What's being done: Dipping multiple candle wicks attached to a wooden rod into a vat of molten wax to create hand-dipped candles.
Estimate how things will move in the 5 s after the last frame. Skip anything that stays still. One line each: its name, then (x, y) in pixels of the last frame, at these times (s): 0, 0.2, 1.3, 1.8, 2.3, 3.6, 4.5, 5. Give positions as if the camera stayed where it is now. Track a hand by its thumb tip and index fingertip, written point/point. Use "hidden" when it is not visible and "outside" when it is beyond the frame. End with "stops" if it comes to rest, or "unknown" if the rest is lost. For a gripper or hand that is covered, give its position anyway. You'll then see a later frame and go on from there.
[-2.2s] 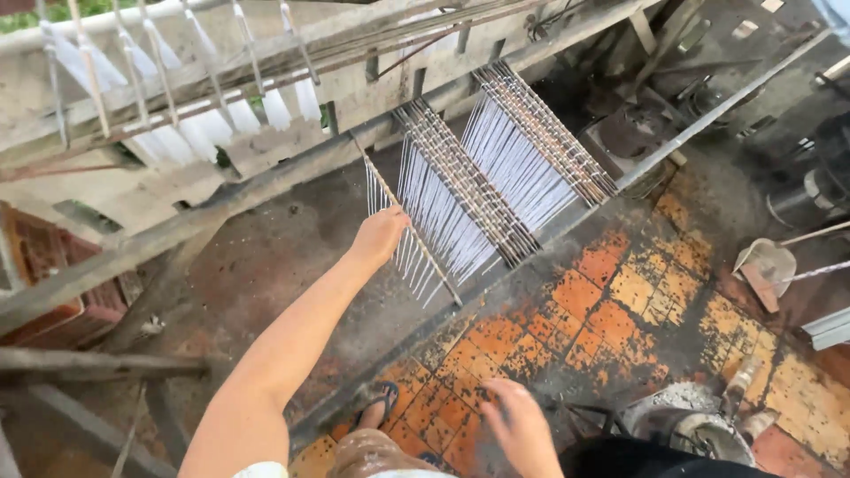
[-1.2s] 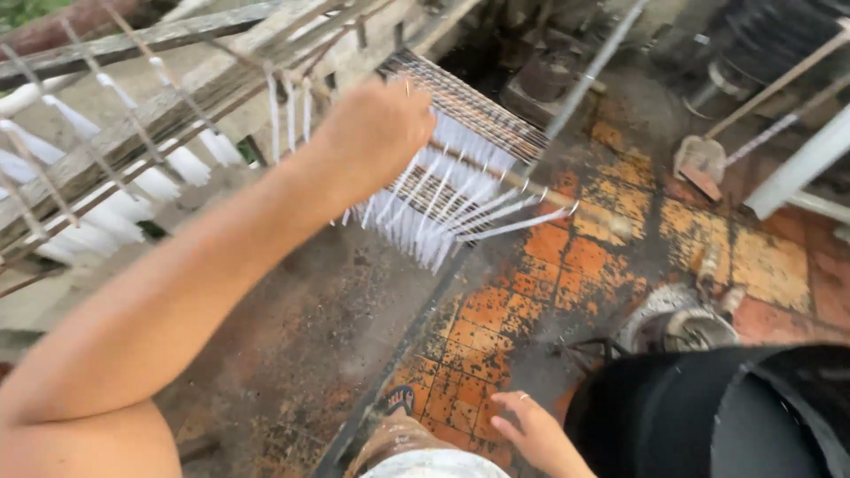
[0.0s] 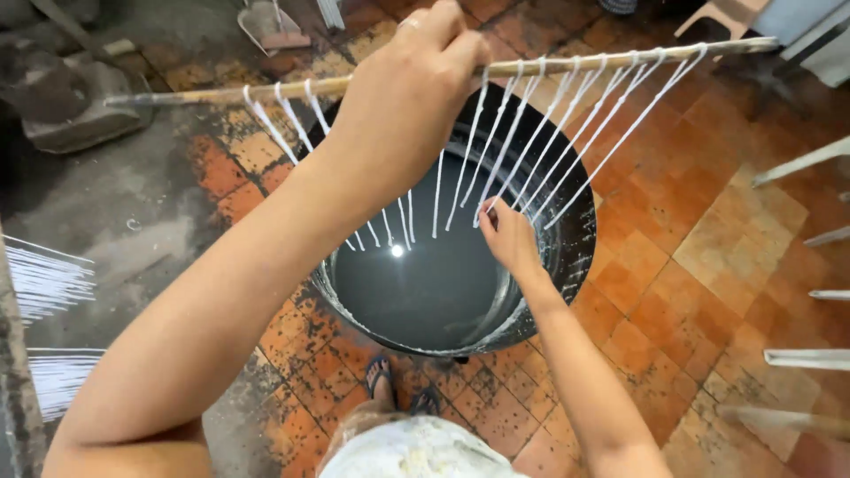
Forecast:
wooden rod with white wicks: (438, 76) (463, 74) (455, 183) (451, 196) (457, 194) (430, 258) (446, 271) (460, 195)
left hand: (453, 76)/(464, 72) (477, 69)/(487, 73) (477, 196)/(479, 176) (489, 202)/(489, 195) (450, 203)/(450, 196) (417, 262)/(425, 257) (433, 277)/(439, 278) (465, 199)/(461, 195)
right hand: (484, 213)/(483, 218) (476, 229)/(477, 233) (542, 193)/(532, 185) (536, 200)/(523, 192) (536, 193)/(523, 185) (516, 274)/(517, 268) (525, 274)/(522, 275) (521, 187)/(515, 173)

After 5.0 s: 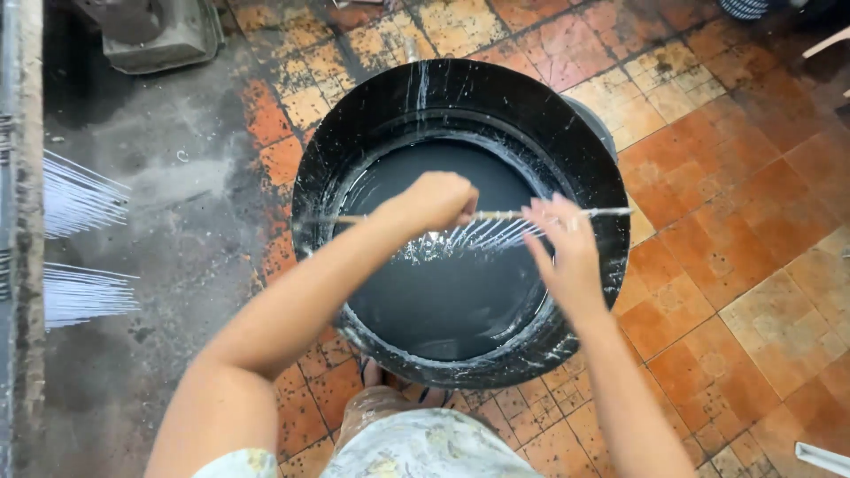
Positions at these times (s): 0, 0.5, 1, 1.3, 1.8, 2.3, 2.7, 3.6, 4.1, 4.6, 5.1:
wooden rod with white wicks: (462, 216) (479, 202) (460, 202) (466, 208) (464, 218) (469, 224) (457, 224) (464, 227) (473, 249) (468, 185) (441, 153)
left hand: (466, 222)/(463, 217) (477, 208)/(476, 181) (386, 210)/(382, 201) (427, 211)/(424, 189) (462, 224)/(456, 219) (467, 231)/(459, 228) (489, 230)/(469, 238) (474, 232)/(458, 234) (484, 260)/(464, 262) (478, 198)/(469, 194) (432, 160)/(431, 155)
right hand: (525, 231)/(521, 214) (538, 216)/(534, 199) (520, 212)/(516, 201) (518, 218)/(518, 206) (513, 229)/(510, 209) (493, 272)/(511, 230) (475, 302)/(483, 261) (445, 289)/(457, 263) (448, 281)/(462, 255) (436, 335)/(458, 330) (493, 324)/(491, 328)

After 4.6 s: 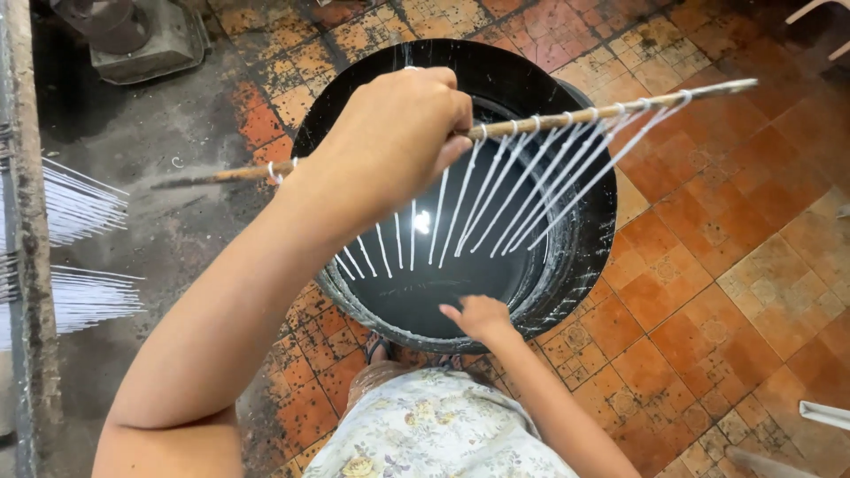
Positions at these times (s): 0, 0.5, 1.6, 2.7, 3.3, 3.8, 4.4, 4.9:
wooden rod with white wicks: (454, 135) (431, 129) (434, 236) (428, 125) (433, 146) (429, 102) (428, 205) (424, 215)
left hand: (464, 146)/(456, 144) (423, 136)/(422, 132) (422, 243)/(430, 238) (441, 128)/(434, 125) (440, 153)/(434, 152) (431, 108)/(425, 104) (412, 211)/(420, 198) (413, 220)/(420, 217)
right hand: (439, 304)/(460, 301) (493, 290)/(492, 295) (496, 283)/(512, 307) (480, 134)/(482, 105) (512, 160)/(496, 128) (524, 272)/(511, 228) (505, 284)/(501, 295) (502, 283)/(513, 259)

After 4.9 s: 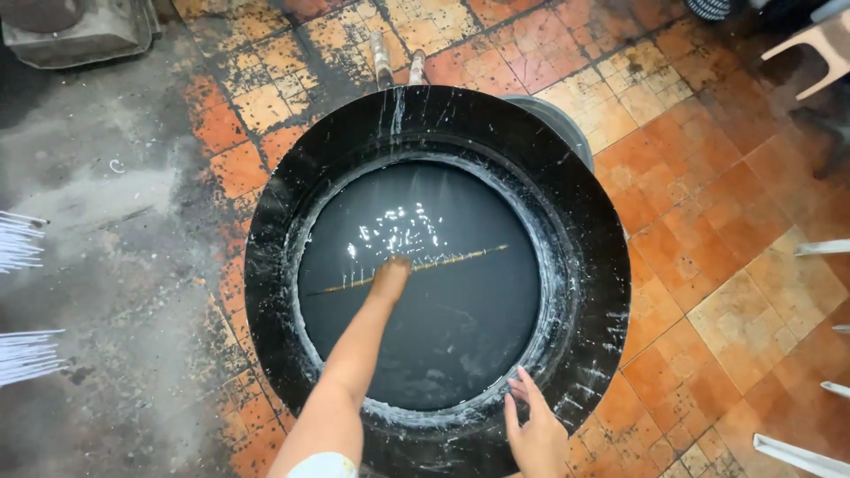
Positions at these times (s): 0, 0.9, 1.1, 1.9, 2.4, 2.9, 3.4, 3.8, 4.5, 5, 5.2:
wooden rod with white wicks: (409, 270) (468, 328) (480, 382) (473, 412) (441, 409) (471, 417) (486, 401) (483, 398) (438, 215) (428, 273) (422, 286)
left hand: (397, 274)/(404, 272) (465, 328)/(463, 321) (474, 373)/(461, 376) (472, 410)/(462, 407) (463, 420)/(455, 423) (475, 420)/(461, 428) (398, 417)/(400, 389) (481, 424)/(475, 366) (450, 221)/(438, 214) (430, 275)/(426, 269) (427, 289)/(422, 282)
right hand: (508, 398)/(520, 367) (532, 363)/(532, 328) (573, 428)/(581, 369) (600, 473)/(610, 421) (689, 461)/(691, 434) (614, 453)/(622, 436) (605, 419)/(605, 405) (599, 422)/(598, 404) (526, 380)/(521, 365) (501, 409)/(521, 371) (500, 407)/(516, 372)

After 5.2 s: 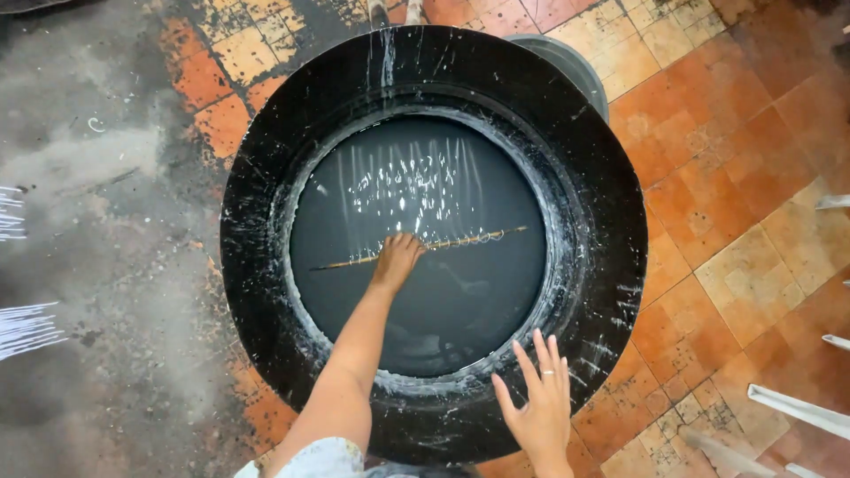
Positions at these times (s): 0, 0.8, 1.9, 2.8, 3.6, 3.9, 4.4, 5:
wooden rod with white wicks: (418, 248) (428, 211) (500, 404) outside (487, 448) (483, 370) (428, 162) (419, 249)
left hand: (423, 252)/(418, 245) (430, 212)/(423, 206) (531, 392)/(502, 394) outside/(346, 453) (477, 474)/(481, 395) (486, 357)/(471, 336) (438, 164)/(429, 159) (421, 251)/(418, 246)
right hand: (494, 379)/(512, 344) (495, 382)/(507, 359) (638, 439)/(652, 431) outside (601, 473)/(599, 468) (583, 426)/(580, 413) (496, 405)/(500, 369) (509, 379)/(510, 369)

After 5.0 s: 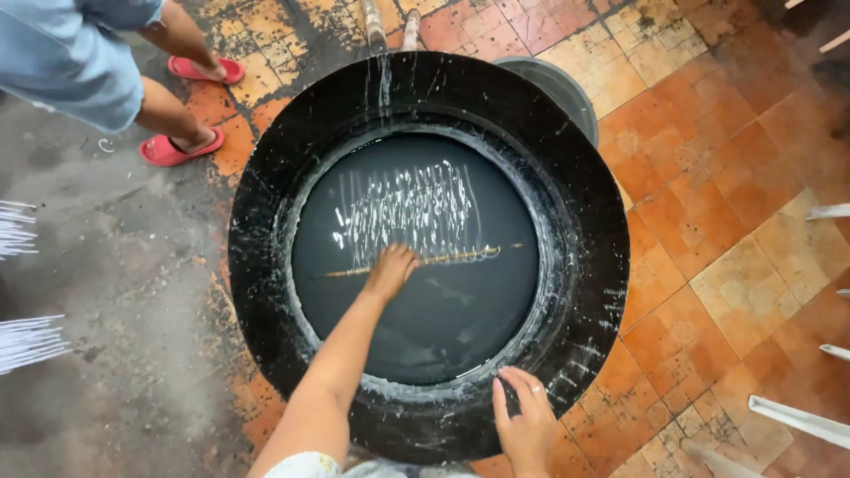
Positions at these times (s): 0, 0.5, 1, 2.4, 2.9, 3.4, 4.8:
wooden rod with white wicks: (414, 262) (409, 265) (418, 203) (460, 401) (448, 389) (461, 412) (432, 256)
left hand: (417, 263)/(413, 259) (411, 267)/(406, 265) (430, 204)/(422, 202) (453, 404)/(435, 364) (416, 379)/(402, 366) (316, 434)/(306, 392) (426, 263)/(426, 252)
right hand: (499, 382)/(501, 372) (502, 382)/(499, 382) (496, 394)/(492, 389) (536, 417)/(527, 407) (522, 420)/(515, 405) (533, 407)/(528, 399) (501, 369)/(510, 343)

